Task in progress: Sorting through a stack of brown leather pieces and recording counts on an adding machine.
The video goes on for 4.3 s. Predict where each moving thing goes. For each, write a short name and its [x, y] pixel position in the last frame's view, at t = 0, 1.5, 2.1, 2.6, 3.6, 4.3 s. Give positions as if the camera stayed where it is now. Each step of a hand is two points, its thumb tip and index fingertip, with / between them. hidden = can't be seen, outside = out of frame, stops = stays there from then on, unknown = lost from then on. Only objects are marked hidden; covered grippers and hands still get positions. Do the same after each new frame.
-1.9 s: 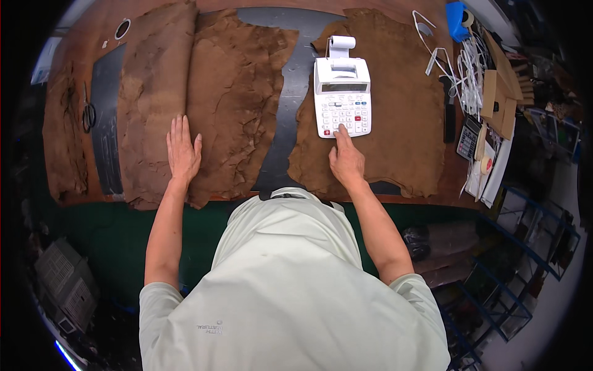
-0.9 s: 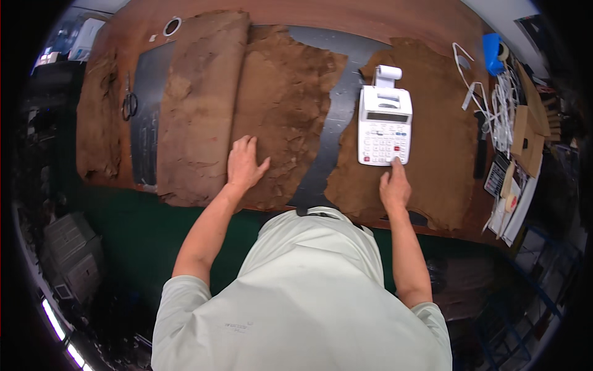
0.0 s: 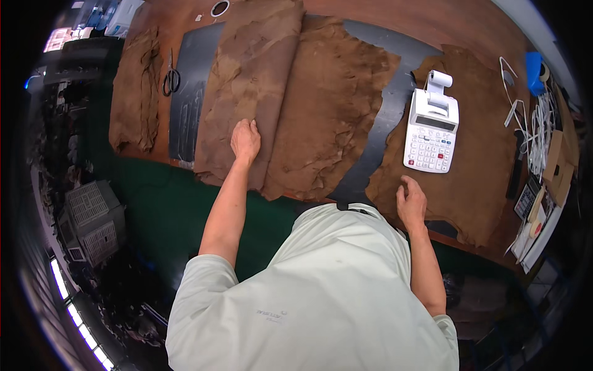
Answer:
brown leather piece: [320, 104] [320, 104] [320, 104] [320, 104] [317, 101] [253, 96]
left hand: [253, 121]/[249, 126] [252, 113]/[251, 102] [259, 120]/[261, 109] [256, 125]/[261, 110] [339, 132]/[333, 120] [230, 100]/[228, 102]
right hand: [402, 187]/[403, 177] [416, 183]/[416, 175] [411, 181]/[417, 166] [413, 176]/[419, 163] [413, 178]/[416, 168] [410, 182]/[412, 173]

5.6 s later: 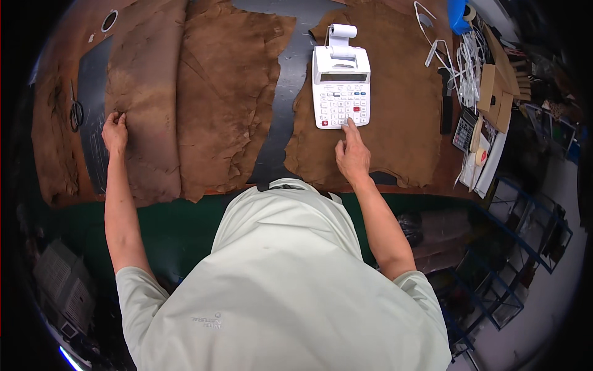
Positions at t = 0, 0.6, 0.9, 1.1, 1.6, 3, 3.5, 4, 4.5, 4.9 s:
brown leather piece: [221, 96] [221, 96] [221, 96] [221, 96] [216, 92] [156, 103] [148, 95] stops
left hand: [123, 113]/[117, 113] [135, 105]/[124, 96] [181, 105]/[165, 89] [189, 102]/[174, 85] [249, 109]/[238, 108] [129, 118]/[126, 115] [126, 117]/[121, 115] [156, 104]/[141, 90] [193, 108]/[174, 91] [246, 116]/[237, 105]
right hand: [342, 142]/[344, 127] [342, 139]/[344, 126] [350, 137]/[351, 124] [351, 135]/[351, 122] [332, 142]/[332, 129] [344, 142]/[345, 131] [344, 138]/[344, 125] [340, 139]/[339, 127] [352, 134]/[353, 123] [338, 137]/[339, 126]

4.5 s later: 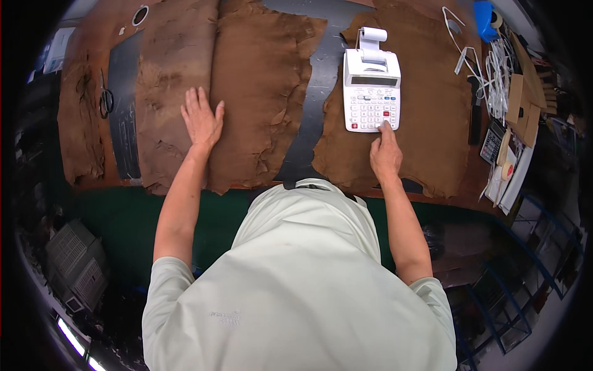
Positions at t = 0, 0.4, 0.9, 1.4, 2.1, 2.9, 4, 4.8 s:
brown leather piece: [252, 91] [251, 88] [239, 67] [183, 89] [176, 102] [179, 96] stops
left hand: [222, 103]/[204, 87] [275, 114]/[266, 103] [236, 97]/[234, 94] [158, 110]/[152, 110] [210, 185]/[209, 173] [218, 133]/[203, 113] unknown
right hand: [379, 138]/[381, 127] [365, 140]/[366, 129] [358, 143]/[358, 133] [358, 146]/[357, 135] [359, 149]/[357, 140] [361, 146]/[359, 137] [368, 147]/[371, 132] [369, 143]/[374, 128]

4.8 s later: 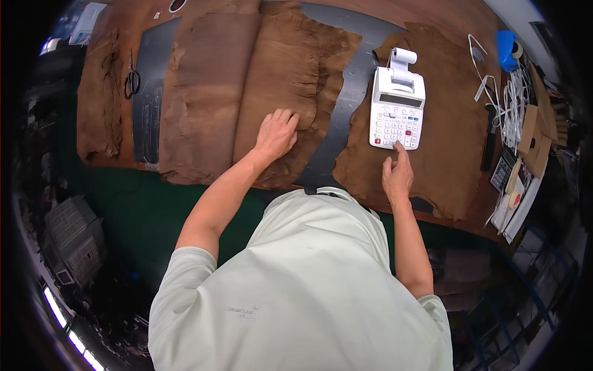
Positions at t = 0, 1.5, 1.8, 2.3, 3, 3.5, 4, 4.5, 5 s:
brown leather piece: [280, 91] [217, 95] [212, 86] [212, 86] [212, 86] [212, 86] [212, 86] hidden hidden
brown leather piece: hidden [278, 95] [278, 95] [278, 95] [278, 95] [273, 99] [271, 93] [215, 94] [222, 94]
left hand: [295, 132]/[296, 116] [184, 104]/[182, 104] [201, 105]/[189, 92] [241, 118]/[226, 97] [277, 135]/[267, 109] [294, 140]/[294, 127] [295, 134]/[293, 129] [190, 117]/[188, 118] [191, 115]/[189, 115]
right hand: [389, 159]/[396, 146] [383, 161]/[384, 150] [389, 159]/[393, 147] [391, 161]/[393, 150] [400, 156]/[402, 147] [384, 158]/[384, 150] [382, 159]/[381, 151] [381, 158]/[380, 150] [388, 159]/[387, 149]

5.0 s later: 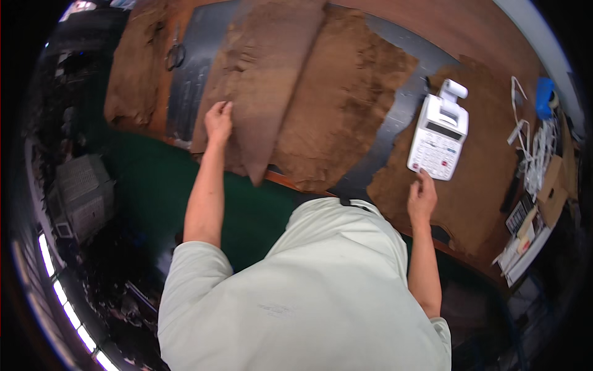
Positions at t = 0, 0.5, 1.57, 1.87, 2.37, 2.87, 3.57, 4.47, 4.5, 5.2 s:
brown leather piece: [321, 98] [321, 98] [321, 98] [314, 98] [256, 88] [263, 86] [257, 73] stops
left hand: [228, 102]/[225, 101] [286, 117]/[278, 94] [329, 140]/[327, 123] [323, 133]/[324, 121] [235, 98]/[232, 100] [238, 99]/[235, 100] [279, 119]/[270, 96] unknown
right hand: [416, 182]/[417, 172] [408, 177]/[416, 161] [422, 181]/[431, 168] [411, 178]/[419, 166] [404, 182]/[409, 169] [414, 183]/[418, 171] [405, 181]/[412, 165] [414, 171]/[422, 157] [415, 174]/[422, 160] [417, 183]/[423, 171]

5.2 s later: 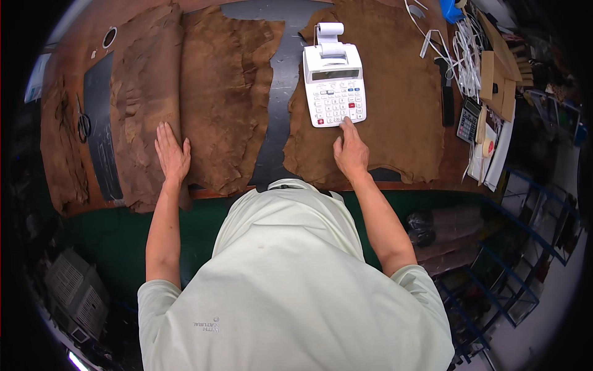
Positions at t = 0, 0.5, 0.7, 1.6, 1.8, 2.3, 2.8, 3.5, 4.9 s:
brown leather piece: [215, 100] [215, 100] [215, 100] [203, 102] [205, 99] [160, 111] [151, 113] stops
right hand: [339, 138]/[342, 124] [348, 132]/[351, 118] [342, 132]/[345, 119] [313, 138]/[309, 128] [313, 141]/[308, 131] [329, 157]/[328, 147] [325, 156]/[325, 146] [335, 137]/[338, 125] [349, 133]/[352, 121]

